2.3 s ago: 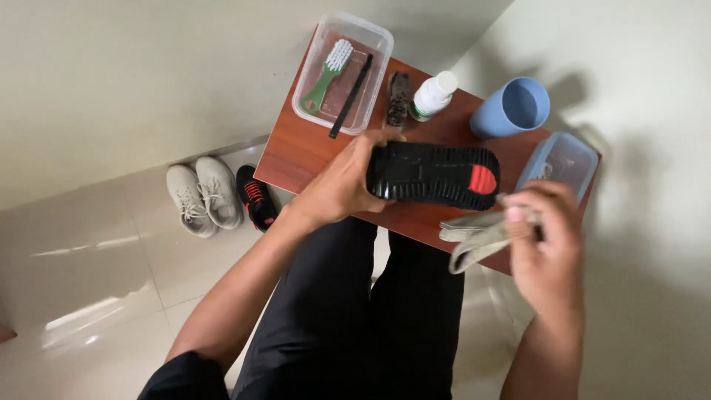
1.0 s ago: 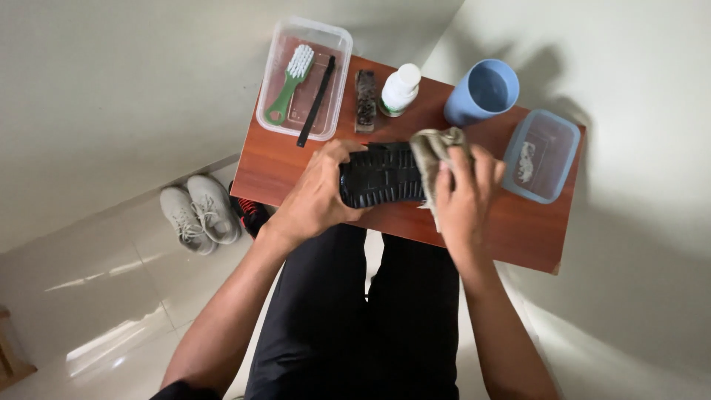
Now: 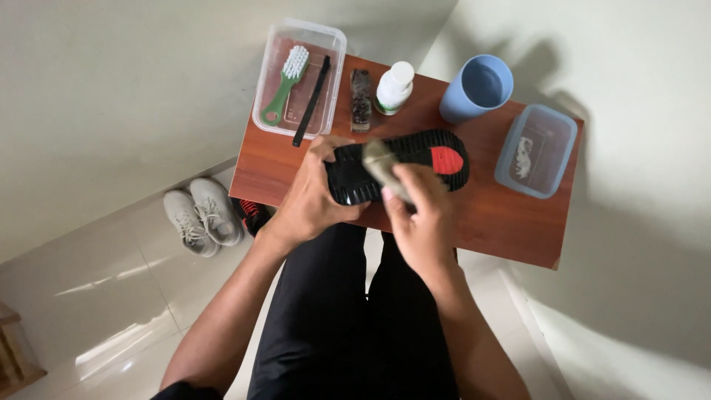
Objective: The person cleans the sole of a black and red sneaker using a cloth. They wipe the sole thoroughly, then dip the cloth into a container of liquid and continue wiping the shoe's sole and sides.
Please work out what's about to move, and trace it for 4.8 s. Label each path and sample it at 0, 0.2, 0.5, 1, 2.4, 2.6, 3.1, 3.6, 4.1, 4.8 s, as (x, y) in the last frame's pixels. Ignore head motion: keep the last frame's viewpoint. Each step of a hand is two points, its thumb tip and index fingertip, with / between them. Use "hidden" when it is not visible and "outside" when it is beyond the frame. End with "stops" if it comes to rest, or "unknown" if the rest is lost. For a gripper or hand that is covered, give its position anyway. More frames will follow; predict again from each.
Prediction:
black and red sneaker: (402, 156) (403, 158) (397, 172) (423, 155) (403, 171) (401, 172) (405, 175) (415, 162) (436, 145) (417, 149)
beige cloth: (383, 169) (384, 179) (440, 177) (392, 152) (513, 194) (500, 190) (499, 196) (508, 205) (477, 197) (471, 199)
left hand: (370, 203)/(335, 161) (368, 206)/(335, 167) (369, 207)/(338, 172) (378, 203)/(351, 162) (361, 196)/(361, 147) (364, 203)/(360, 149) (366, 204)/(363, 145) (361, 207)/(336, 151) (377, 210)/(340, 165) (367, 208)/(346, 149)
right hand: (384, 186)/(391, 166) (383, 189)/(392, 164) (453, 160)/(467, 141) (391, 180)/(388, 160) (548, 170)/(556, 184) (530, 165)/(541, 171) (524, 184)/(535, 148) (538, 192)/(548, 167) (510, 177)/(531, 118) (490, 166)/(504, 151)

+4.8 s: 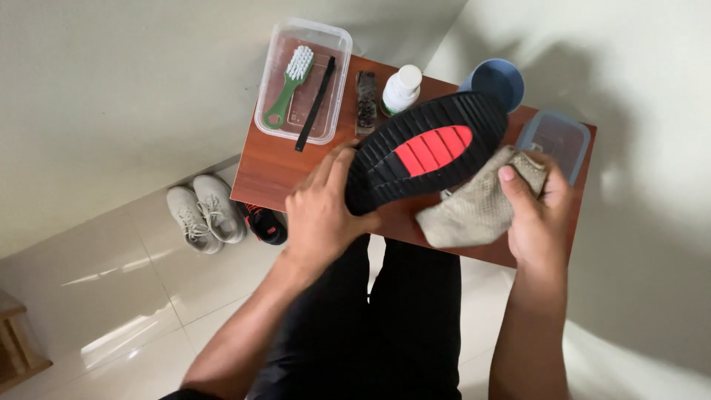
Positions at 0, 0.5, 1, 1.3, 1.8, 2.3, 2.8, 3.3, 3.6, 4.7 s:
black and red sneaker: (424, 151) (413, 189) (393, 197) (375, 189) (371, 183) (382, 175) (384, 174) (386, 168) (385, 168) (382, 173)
beige cloth: (480, 203) (455, 238) (456, 226) (456, 226) (447, 201) (455, 196) (449, 199) (472, 205) (440, 194) (425, 229)
left hand: (373, 210)/(352, 150) (360, 225)/(358, 162) (348, 241)/(357, 177) (333, 232)/(339, 170) (345, 222)/(346, 161) (357, 205)/(359, 152) (372, 202)/(379, 147) (374, 194)/(395, 152) (377, 194)/(400, 157) (376, 195)/(396, 167)
right hand: (499, 170)/(513, 155) (468, 139)/(476, 129) (408, 139)/(412, 130) (457, 168)/(449, 162) (460, 226)/(462, 217) (453, 200)/(479, 205) (453, 212)/(462, 190) (501, 187)/(510, 163) (441, 179)/(456, 156) (431, 213)/(433, 196)

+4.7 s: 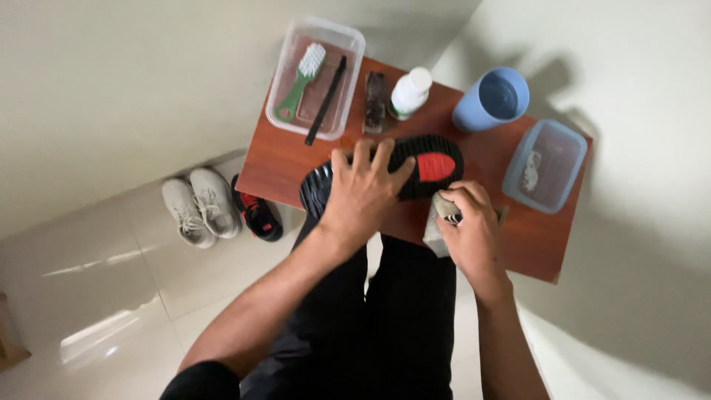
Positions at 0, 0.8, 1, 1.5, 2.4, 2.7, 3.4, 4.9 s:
black and red sneaker: (394, 170) (394, 162) (391, 169) (397, 172) (409, 179) (418, 182) (358, 225) (358, 225)
beige cloth: (442, 222) (469, 218) (472, 177) (460, 189) (475, 196) (482, 198) (289, 107) (274, 79)
left hand: (387, 191)/(409, 165) (378, 190)/(399, 154) (376, 196)/(402, 163) (384, 195)/(407, 167) (393, 209)/(402, 147) (432, 190)/(428, 142) (335, 99)/(288, 75) (304, 62)/(284, 58)
right hand: (440, 211)/(443, 194) (471, 209)/(483, 187) (478, 162)/(497, 144) (467, 162)/(484, 149) (470, 161)/(483, 146) (476, 150)/(479, 141) (308, 54)/(298, 23) (311, 23)/(311, 53)

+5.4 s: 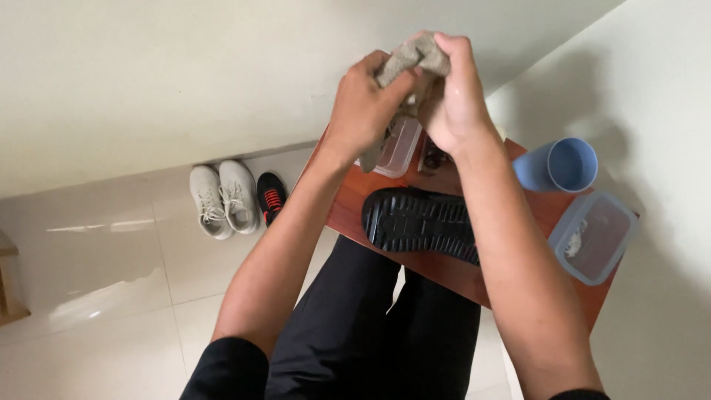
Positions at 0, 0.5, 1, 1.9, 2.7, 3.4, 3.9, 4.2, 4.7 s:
beige cloth: (409, 72) (417, 88) (423, 103) (414, 78) (415, 74) (416, 79) (429, 79) (445, 87) (577, 156)
left hand: (414, 78)/(406, 79) (415, 97)/(420, 75) (428, 48)/(442, 43) (405, 52)/(404, 82) (398, 48)/(396, 79) (396, 41)/(403, 35) (385, 42)/(413, 57) (408, 44)/(428, 64) (563, 133)/(562, 130)
right hand: (439, 37)/(406, 57) (438, 45)/(422, 72) (435, 46)/(412, 91) (410, 67)/(406, 94) (397, 71)/(409, 93) (438, 38)/(384, 63) (424, 117)/(433, 43) (428, 120)/(444, 59) (577, 185)/(550, 145)

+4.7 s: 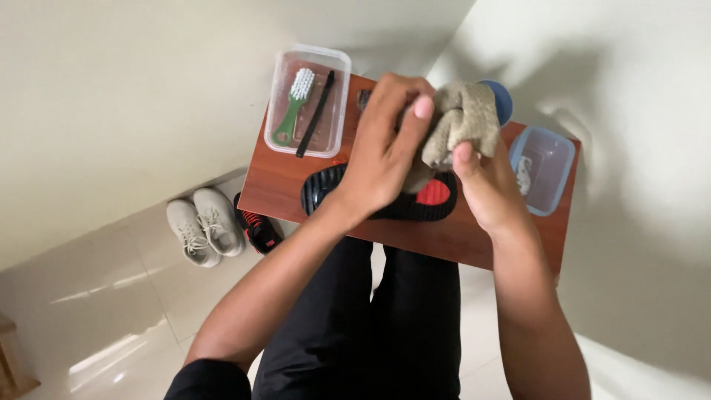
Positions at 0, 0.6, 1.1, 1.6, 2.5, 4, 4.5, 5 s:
black and red sneaker: (394, 202) (394, 202) (394, 202) (394, 202) (358, 187) (352, 186) (369, 185) (332, 201)
beige cloth: (458, 122) (469, 175) (516, 212) (471, 201) (365, 182) (433, 189) (448, 165) (448, 165)
left hand: (428, 104)/(434, 101) (439, 165)/(442, 153) (421, 196)/(421, 168) (471, 186)/(469, 166) (354, 221)/(340, 148) (331, 221)/(301, 172) (363, 193)/(380, 143) (323, 231)/(331, 168)
right hand: (461, 150)/(447, 115) (438, 218)/(468, 178) (578, 209)/(575, 215) (503, 191)/(466, 142) (376, 198)/(366, 179) (435, 190)/(458, 162) (406, 150)/(413, 135) (352, 141)/(379, 142)

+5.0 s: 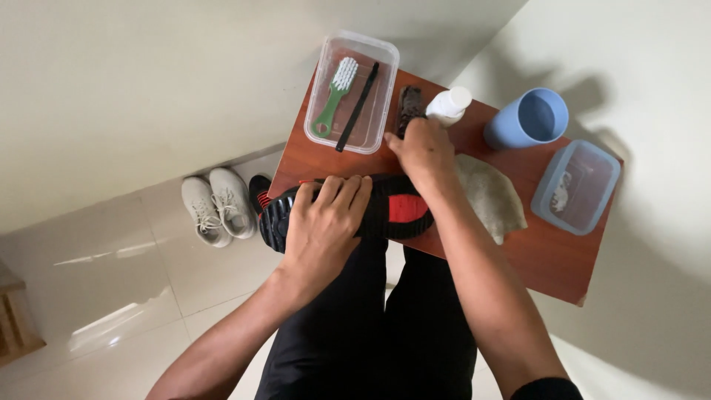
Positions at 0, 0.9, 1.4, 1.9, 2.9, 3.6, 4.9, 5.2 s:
black and red sneaker: (361, 209) (397, 200) (384, 205) (387, 198) (391, 192) stops
dark-bristled shoe brush: (410, 109) (484, 205) (463, 202) (453, 231) (453, 222) (452, 216) (469, 195) (453, 196)
left hand: (349, 240)/(365, 177) (387, 231)/(411, 169) (413, 234)/(430, 169) (408, 228)/(424, 161) (420, 206)/(422, 151) (414, 214)/(430, 154) (425, 213)/(431, 157) (423, 211)/(431, 154)
right hand: (384, 140)/(412, 142) (489, 205)/(525, 169) (448, 205)/(472, 173) (437, 241)/(459, 211) (438, 231)/(459, 202) (436, 225)/(456, 195) (456, 199)/(481, 171) (436, 206)/(455, 178)

